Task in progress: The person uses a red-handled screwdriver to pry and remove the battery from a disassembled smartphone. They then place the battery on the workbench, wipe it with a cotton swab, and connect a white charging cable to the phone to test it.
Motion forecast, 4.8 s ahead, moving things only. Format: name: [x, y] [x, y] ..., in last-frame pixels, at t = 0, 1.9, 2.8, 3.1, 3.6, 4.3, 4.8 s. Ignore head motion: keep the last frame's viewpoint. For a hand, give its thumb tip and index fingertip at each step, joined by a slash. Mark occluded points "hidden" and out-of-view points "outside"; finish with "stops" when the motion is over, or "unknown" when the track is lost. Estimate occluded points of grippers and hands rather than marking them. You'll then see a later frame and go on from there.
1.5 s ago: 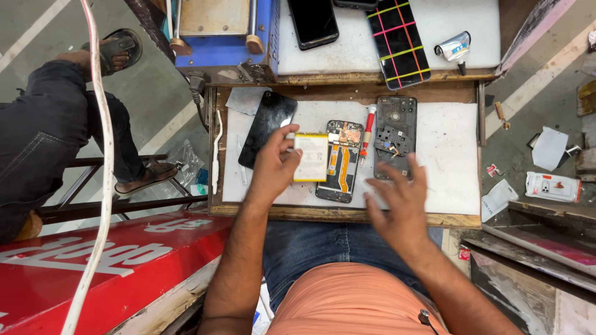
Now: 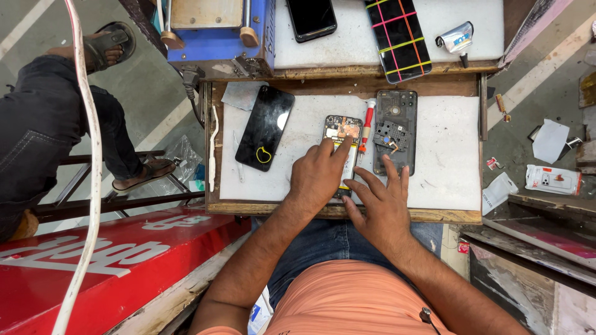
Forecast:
left hand: [342, 159]/[349, 136] [296, 164]/[296, 154] [305, 159]/[299, 143] [142, 171]/[122, 156] [160, 156]/[130, 143] [237, 147]/[234, 134] [303, 157]/[302, 145]
right hand: [347, 200]/[347, 180] outside/[595, 205] [355, 200]/[351, 190] [399, 253]/[386, 251] [441, 275]/[445, 270] [491, 181]/[486, 175] [405, 184]/[397, 173]

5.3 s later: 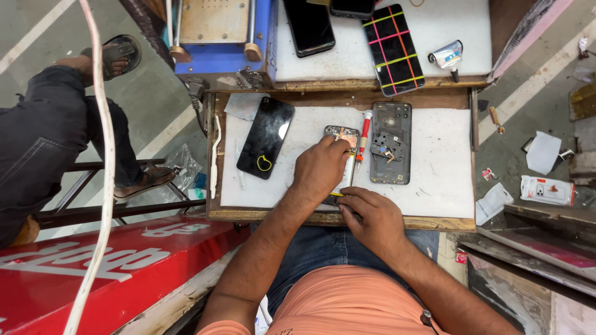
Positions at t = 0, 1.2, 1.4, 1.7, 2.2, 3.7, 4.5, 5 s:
white and yellow phone battery: [346, 173] [330, 160] [330, 160] [330, 160] [330, 160] hidden hidden hidden
opened smartphone chassis: [343, 162] [337, 154] [337, 154] [337, 154] [337, 154] [344, 177] [351, 166] [350, 165]
red-handled screwdriver: [363, 137] [363, 137] [365, 132] [365, 132] [318, 126] [313, 124] stops
white toothbrush: [215, 155] [215, 155] [215, 155] [215, 155] [215, 155] [257, 166] [342, 183] [336, 179]
dark gray phone back housing: [390, 142] [392, 143] [401, 141] stops
left hand: [348, 157]/[346, 150] [369, 168]/[356, 153] [365, 163]/[353, 156] [370, 163]/[355, 154] [321, 138]/[308, 138] [260, 171]/[260, 161] [341, 184]/[338, 179] [337, 184]/[334, 176]
right hand: [343, 209]/[341, 201] [390, 191]/[394, 182] [399, 188]/[405, 181] [404, 187]/[406, 179] [418, 172]/[417, 162] [355, 184]/[327, 151] [352, 167]/[340, 140] [352, 167]/[340, 140]

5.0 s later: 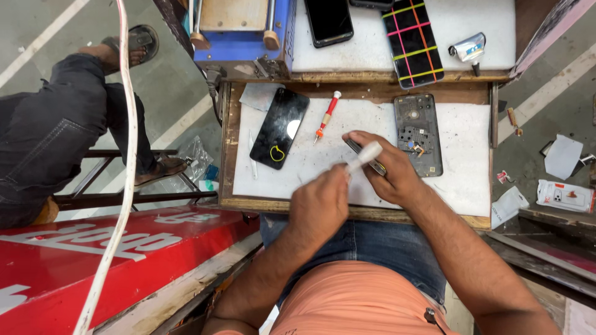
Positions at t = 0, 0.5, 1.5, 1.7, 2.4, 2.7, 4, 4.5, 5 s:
white and yellow phone battery: hidden hidden hidden hidden hidden hidden [357, 175] [364, 163] [360, 161]
opened smartphone chassis: [365, 156] [365, 155] [364, 157] [368, 155] [369, 156] [364, 165] [352, 172] [360, 158] [356, 159]
white toothbrush: [351, 167] [343, 167] [343, 172] [331, 161] [336, 159] [333, 160] [300, 158] [340, 167] [306, 139]
left hand: [349, 177]/[346, 170] [344, 173]/[342, 167] [343, 177]/[340, 174] [329, 168]/[327, 157] [330, 164]/[329, 149] [328, 168]/[331, 149] [298, 172]/[300, 148] [334, 178]/[337, 160] [310, 148]/[310, 126]
right hand: [364, 162]/[353, 133] [363, 161]/[351, 132] [360, 163]/[349, 134] [365, 160]/[352, 132] [366, 162]/[352, 134] [356, 169]/[343, 144] [351, 172]/[335, 141] [357, 160]/[347, 127] [355, 163]/[341, 131]

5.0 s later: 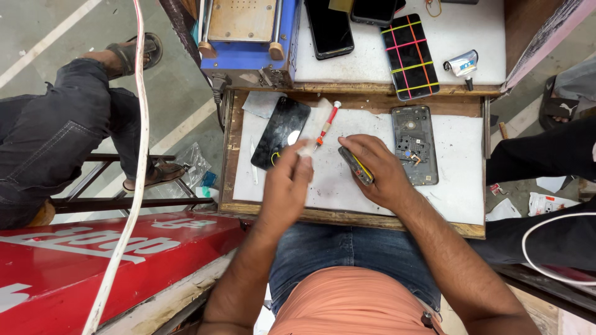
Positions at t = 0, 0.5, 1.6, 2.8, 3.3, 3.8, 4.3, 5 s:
white and yellow phone battery: [360, 167] [344, 181] [337, 185] [360, 173] [358, 170] [364, 162] [362, 169] [362, 168]
opened smartphone chassis: [356, 166] [349, 171] [347, 175] [356, 176] [353, 170] [361, 164] [360, 172] [357, 169]
white toothbrush: [305, 147] [307, 137] [194, 244] [341, 180] [331, 175] [294, 155] [351, 185] [342, 177]
left hand: [310, 155]/[310, 134] [305, 151]/[306, 133] [175, 332]/[179, 291] [327, 198]/[339, 176] [314, 193]/[336, 175] [294, 175]/[298, 152] [333, 207]/[348, 182] [328, 203]/[347, 177]
right hand: [353, 171]/[340, 139] [342, 188]/[325, 159] [340, 191]/[320, 167] [348, 175]/[346, 152] [348, 170]/[345, 150] [353, 168]/[348, 147] [355, 175]/[347, 153] [353, 170]/[345, 149]

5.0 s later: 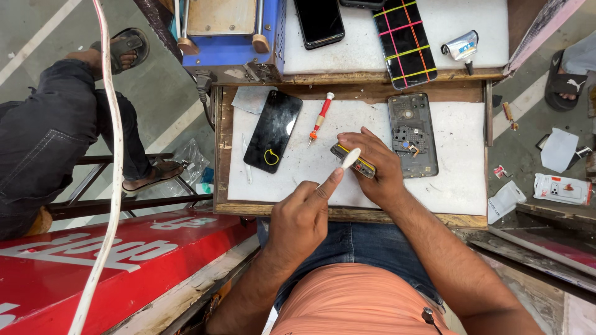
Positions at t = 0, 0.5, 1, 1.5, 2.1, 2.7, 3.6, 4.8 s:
white and yellow phone battery: [359, 160] [360, 157] [361, 151] [357, 152] [360, 154] [360, 153] stops
opened smartphone chassis: [355, 161] [354, 154] [355, 150] [353, 150] [356, 152] [356, 152] [356, 148] [361, 148]
white toothbrush: [339, 171] [339, 168] [338, 162] [337, 158] [336, 169] [318, 158] [326, 147] [368, 186]
left hand: [326, 199]/[343, 172] [325, 197]/[339, 167] [326, 193]/[339, 164] [325, 194]/[337, 161] [321, 192]/[342, 165] [314, 178]/[323, 152] [323, 172]/[337, 144] [355, 200]/[363, 169]
right hand: [351, 162]/[341, 142] [349, 157]/[341, 136] [347, 153]/[341, 132] [348, 153]/[342, 132] stops

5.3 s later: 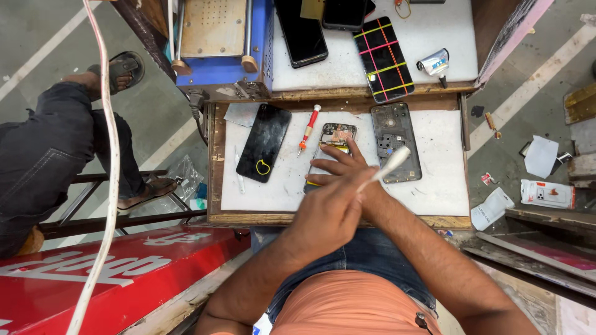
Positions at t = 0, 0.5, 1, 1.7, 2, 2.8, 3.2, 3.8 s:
white toothbrush: [371, 181] [328, 188] [328, 181] [466, 132] [450, 144] [437, 139] stops
left hand: [358, 198]/[370, 167] [328, 201]/[331, 179] [326, 195]/[328, 172] [334, 193]/[331, 179] [312, 188]/[303, 170] [331, 162]/[343, 139] [335, 161]/[342, 141] [330, 164]/[342, 138]
right hand: [318, 195]/[303, 177] [325, 197]/[307, 180] [340, 193]/[320, 174] [461, 136]/[460, 129] [446, 135]/[464, 115] [337, 215]/[328, 200] [338, 212]/[331, 201] [340, 219]/[337, 215]

